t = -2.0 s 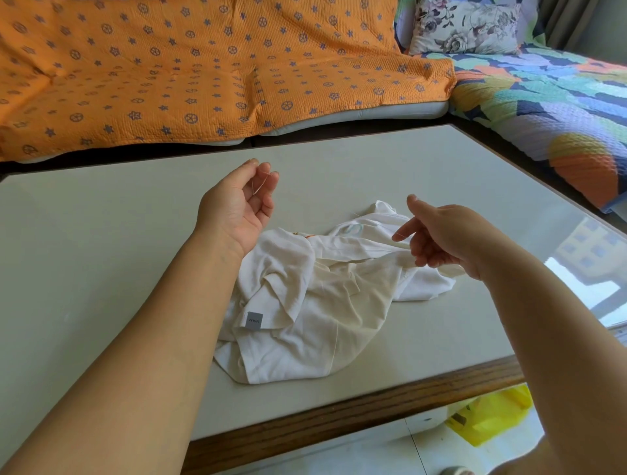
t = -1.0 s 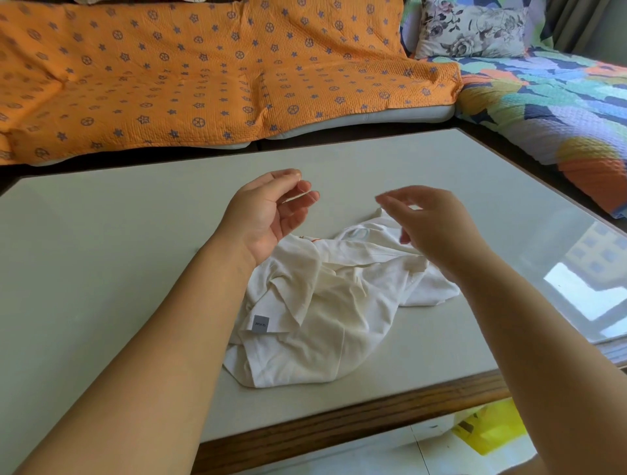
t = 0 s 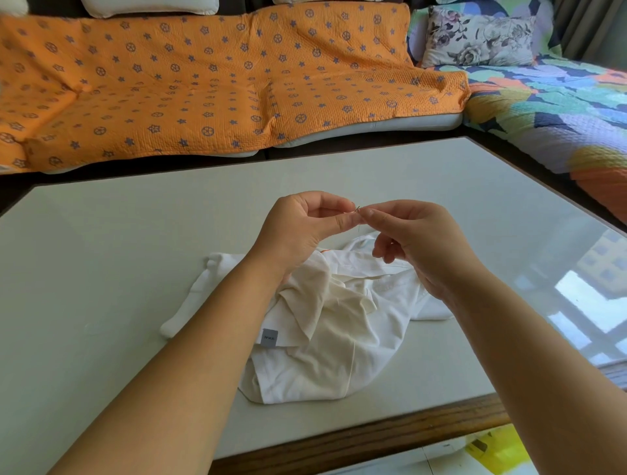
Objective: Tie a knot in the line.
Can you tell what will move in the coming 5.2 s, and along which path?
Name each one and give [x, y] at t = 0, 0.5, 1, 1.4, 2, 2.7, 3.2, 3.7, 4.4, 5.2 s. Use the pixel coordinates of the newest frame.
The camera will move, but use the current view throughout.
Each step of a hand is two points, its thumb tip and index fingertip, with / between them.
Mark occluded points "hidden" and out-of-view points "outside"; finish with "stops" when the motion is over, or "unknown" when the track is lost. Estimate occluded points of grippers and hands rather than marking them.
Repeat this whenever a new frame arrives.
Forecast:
sewing needle: [357, 210] [359, 211] [357, 210] [356, 211] [349, 209] [318, 209] [325, 213] [332, 212] [329, 220] [326, 221]
thin white thread: [358, 215] [360, 217] [360, 214] [362, 216] [359, 216] [359, 209] [362, 212] [350, 212] [346, 222] [349, 227]
left hand: [361, 216]/[353, 209] [360, 215]/[356, 207] [356, 209]/[358, 207] [356, 209]/[357, 209] [349, 206]/[351, 207] [326, 195]/[328, 192] [325, 205]/[330, 203] [334, 207]/[339, 205] [340, 205]/[344, 202] [340, 206]/[342, 202]
right hand: [364, 212]/[358, 218] [366, 212]/[357, 222] [369, 211]/[359, 220] [372, 213]/[360, 223] [375, 217]/[364, 225] [390, 221]/[379, 229] [394, 218]/[385, 226] [366, 216]/[360, 221] [350, 229]/[347, 238] [365, 240]/[362, 246]

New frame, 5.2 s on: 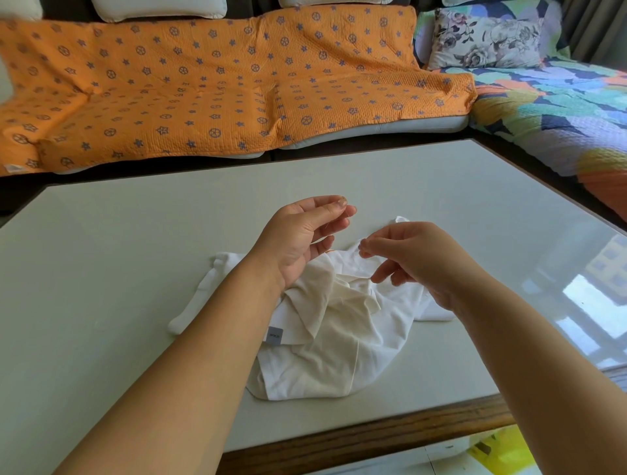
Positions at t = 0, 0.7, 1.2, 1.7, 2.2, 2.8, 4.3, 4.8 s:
sewing needle: [331, 221] [362, 218] [362, 218] [368, 227] [359, 219] [360, 218] [365, 220] [369, 225]
thin white thread: [354, 227] [367, 218] [367, 220] [370, 224] [370, 226] [367, 220] [369, 222] [374, 228]
left hand: [345, 207]/[347, 203] [368, 216]/[367, 219] [367, 221]/[373, 226] [369, 232]/[374, 233] [362, 222]/[366, 220] [363, 220]/[366, 217] [365, 221]/[369, 219] [369, 226]/[372, 222]
right hand: [370, 240]/[366, 247] [371, 208]/[369, 211] [377, 210]/[374, 218] [375, 215]/[371, 224] [378, 222]/[379, 225] [371, 223]/[366, 228] [376, 215]/[369, 219] [389, 198]/[366, 226]

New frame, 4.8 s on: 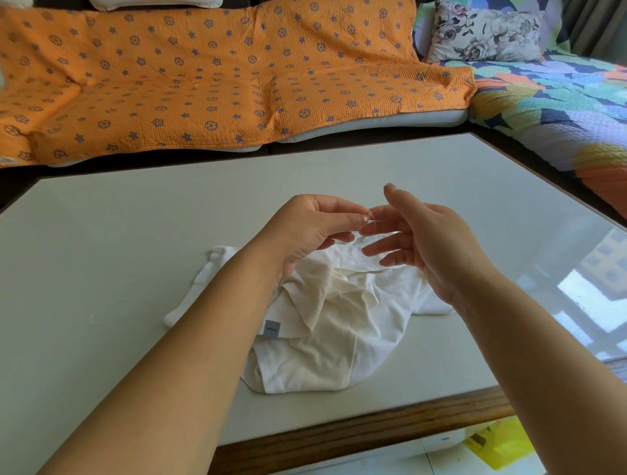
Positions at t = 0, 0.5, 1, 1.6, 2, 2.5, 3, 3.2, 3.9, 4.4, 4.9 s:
right hand: [388, 190]/[364, 219] [372, 212]/[370, 221] [376, 205]/[369, 219] [381, 201]/[366, 220] [374, 219]/[367, 227] [372, 217]/[370, 229] [369, 219]/[370, 230] [368, 220]/[368, 231] [380, 199]/[368, 229] [372, 216]/[372, 226] [380, 208]/[376, 215]

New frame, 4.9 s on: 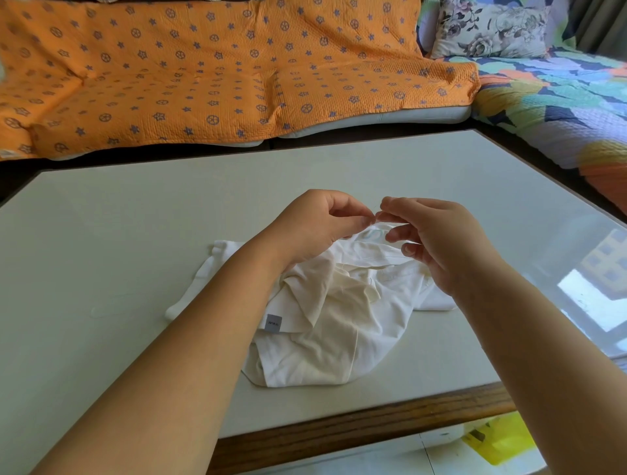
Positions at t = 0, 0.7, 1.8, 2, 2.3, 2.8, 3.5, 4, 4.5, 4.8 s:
sewing needle: [374, 217] [354, 197] [313, 166] [309, 161] [308, 158] [336, 180] [361, 206] [365, 209] [362, 185] [367, 192]
thin white thread: [377, 219] [378, 205] [358, 207] [356, 207] [356, 208] [372, 189] [363, 210] [366, 215] [373, 204] [375, 206]
left hand: [371, 218]/[376, 218] [350, 198]/[355, 198] [317, 169]/[313, 167] [314, 165]/[308, 165] [312, 161]/[308, 160] [333, 184]/[337, 184] [359, 209]/[361, 212] [366, 205]/[365, 211] [370, 199]/[372, 203] [369, 200]/[372, 205]
right hand: [384, 203]/[379, 210] [398, 209]/[393, 216] [403, 244]/[401, 257] [410, 250]/[408, 263] [413, 257]/[416, 272] [416, 185]/[409, 197] [369, 203]/[367, 208] [368, 207]/[368, 220] [374, 201]/[373, 212] [380, 195]/[374, 205]

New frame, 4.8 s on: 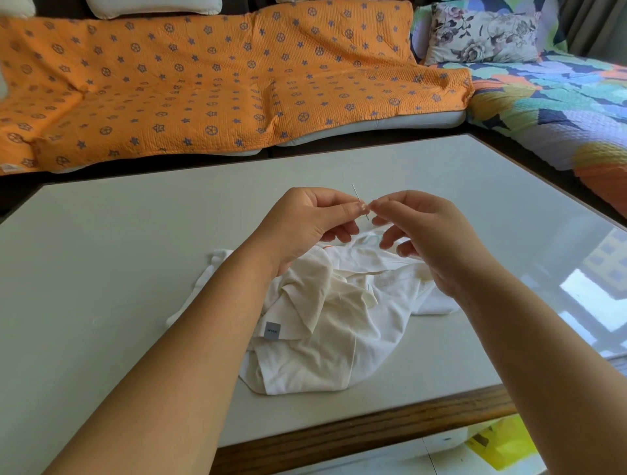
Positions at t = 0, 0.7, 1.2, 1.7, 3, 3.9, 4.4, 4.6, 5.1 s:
sewing needle: [361, 200] [389, 189] [424, 179] [464, 168] [466, 180] [440, 194] [428, 205] [424, 218] hidden
thin white thread: [368, 214] [380, 215] [391, 213] [399, 213] [386, 217] [361, 224] [351, 222] [340, 219] [343, 232]
left hand: [363, 207]/[366, 213] [366, 231]/[370, 228] [363, 235]/[365, 238] [355, 244]/[360, 245] [323, 241]/[327, 243] [289, 237]/[293, 239] [276, 236]/[278, 235] [262, 218]/[262, 221] [272, 236]/[275, 234]
right hand: [373, 203]/[367, 212] [394, 178]/[392, 183] [433, 173]/[426, 174] [455, 169]/[448, 169] [472, 180]/[468, 179] [447, 193]/[441, 192] [441, 205]/[431, 207] [435, 218]/[424, 220] [428, 227]/[434, 219]

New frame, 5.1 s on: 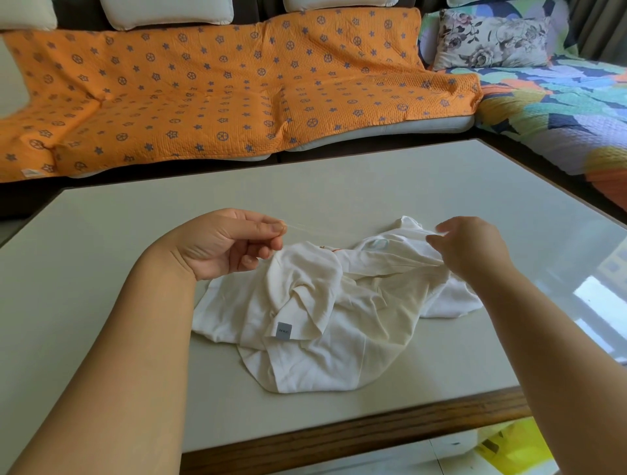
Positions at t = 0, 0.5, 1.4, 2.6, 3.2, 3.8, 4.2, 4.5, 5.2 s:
thin white thread: [353, 235] [319, 250] [330, 243] [315, 259] [322, 251] [351, 234] [372, 249] [355, 264] [320, 299]
left hand: [286, 238]/[288, 237] [313, 256]/[317, 259] [295, 253]/[297, 256] [310, 263]/[314, 267] [305, 244]/[310, 247] [321, 236]/[320, 243] [376, 249]/[382, 250] [351, 263]/[359, 255] [315, 295]/[328, 298]
right hand: [437, 231]/[442, 223] [332, 245]/[319, 253] [366, 230]/[361, 241] [322, 262]/[310, 261] [337, 256]/[328, 265] [366, 232]/[352, 234] [368, 244]/[349, 248] [347, 269]/[332, 281] [313, 304]/[296, 315]

